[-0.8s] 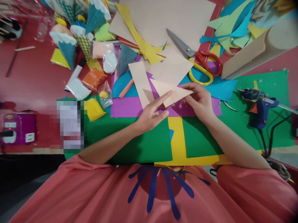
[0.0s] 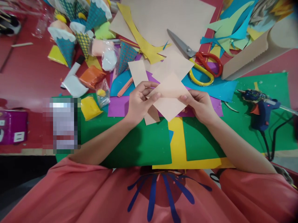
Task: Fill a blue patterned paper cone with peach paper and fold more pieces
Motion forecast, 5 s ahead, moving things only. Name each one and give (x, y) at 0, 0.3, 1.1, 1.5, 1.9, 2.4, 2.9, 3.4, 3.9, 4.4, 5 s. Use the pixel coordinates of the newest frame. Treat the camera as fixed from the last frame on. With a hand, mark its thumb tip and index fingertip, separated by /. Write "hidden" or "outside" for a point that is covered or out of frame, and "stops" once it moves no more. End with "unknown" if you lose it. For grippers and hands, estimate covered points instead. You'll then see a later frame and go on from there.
peach paper square: (170, 97) (167, 100) (164, 104) (168, 99) (168, 96) (170, 101) (171, 101) (172, 104) (177, 103) (167, 103) (162, 102)
left hand: (162, 93)/(157, 87) (160, 91)/(156, 84) (166, 94)/(162, 99) (158, 88)/(164, 86) (168, 106)/(169, 95) (169, 109)/(166, 112) (170, 108)/(165, 111) (170, 109)/(168, 111) (166, 104)/(163, 82) (170, 106)/(166, 95) (168, 103)/(163, 94)
right hand: (180, 95)/(181, 103) (175, 107)/(172, 102) (172, 117)/(163, 117) (172, 112)/(166, 110) (174, 106)/(170, 107) (174, 105)/(173, 106) (173, 104)/(177, 102) (173, 105)/(174, 100) (179, 97)/(182, 94) (174, 105)/(180, 98) (171, 108)/(174, 108)

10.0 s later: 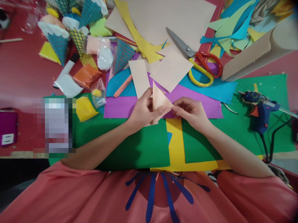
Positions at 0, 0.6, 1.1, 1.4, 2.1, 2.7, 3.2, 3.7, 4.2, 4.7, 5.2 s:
peach paper square: (161, 103) (161, 103) (164, 101) (165, 99) (168, 97) (168, 97) (168, 98) (167, 100) stops
left hand: (166, 107)/(160, 96) (166, 107)/(160, 96) (167, 103)/(162, 101) (166, 102)/(159, 104) (163, 98)/(157, 103) (166, 98)/(157, 104) (164, 96)/(156, 103) (163, 95)/(155, 101) (162, 93)/(154, 100) stops
right hand: (171, 107)/(173, 110) (171, 107)/(173, 109) (173, 103)/(177, 107) (176, 101)/(180, 105) (178, 96)/(182, 101) (178, 96)/(182, 101) (178, 97)/(182, 102) (178, 99)/(181, 103) stops

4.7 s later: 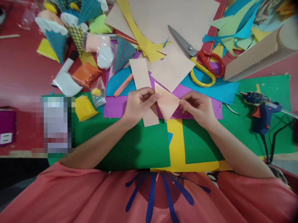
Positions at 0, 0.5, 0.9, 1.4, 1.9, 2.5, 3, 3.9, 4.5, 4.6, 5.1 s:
peach paper square: (167, 102) (167, 102) (166, 103) (166, 103) (166, 104) (166, 104) (166, 105) (166, 105) (169, 96) (169, 96) (171, 94)
left hand: (163, 92)/(153, 101) (162, 91)/(156, 102) (162, 89)/(153, 100) (161, 89)/(155, 102) (158, 86)/(152, 95) (155, 86)/(155, 94) (157, 89)/(155, 96) (156, 86)/(156, 92) (170, 99)/(157, 109) (169, 98)/(155, 109) (172, 102)/(159, 111)
right hand: (178, 102)/(181, 104) (178, 100)/(182, 104) (176, 102)/(181, 105) (176, 102)/(182, 105) (176, 103)/(182, 106) (175, 103)/(182, 106) (175, 104)/(181, 107) (175, 105)/(181, 107) (180, 98)/(185, 103) (180, 99)/(185, 103) (181, 96)/(187, 101)

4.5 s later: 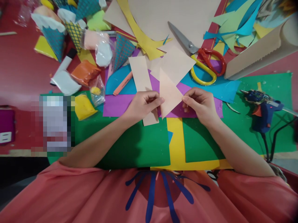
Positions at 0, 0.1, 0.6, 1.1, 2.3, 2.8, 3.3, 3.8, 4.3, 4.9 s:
peach paper square: (169, 95) (169, 94) (171, 93) (170, 93) (177, 93) (178, 91) (179, 89) (180, 89) (176, 92) (173, 93)
left hand: (170, 98)/(157, 108) (169, 96)/(155, 107) (172, 100)/(159, 109) (167, 99)/(155, 110) (168, 103)/(158, 114) (167, 101)/(158, 113) (166, 101)/(158, 113) (166, 100)/(155, 112) (164, 107)/(153, 113) (165, 99)/(160, 99)

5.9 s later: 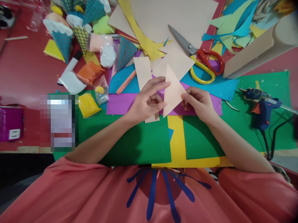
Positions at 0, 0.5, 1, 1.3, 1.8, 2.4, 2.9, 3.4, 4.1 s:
peach paper square: (173, 92) (173, 91) (172, 92) (174, 99) (171, 102) (167, 94) (173, 89) (174, 86) (172, 94)
left hand: (166, 102)/(170, 85) (170, 110)/(171, 80) unknown
right hand: (181, 93)/(184, 101) (181, 92)/(185, 99) (180, 96)/(183, 100) (179, 98)/(185, 102) (181, 94)/(185, 101) (181, 95)/(178, 88) (179, 101)/(176, 94) (179, 100)/(178, 95) (182, 94)/(185, 100)

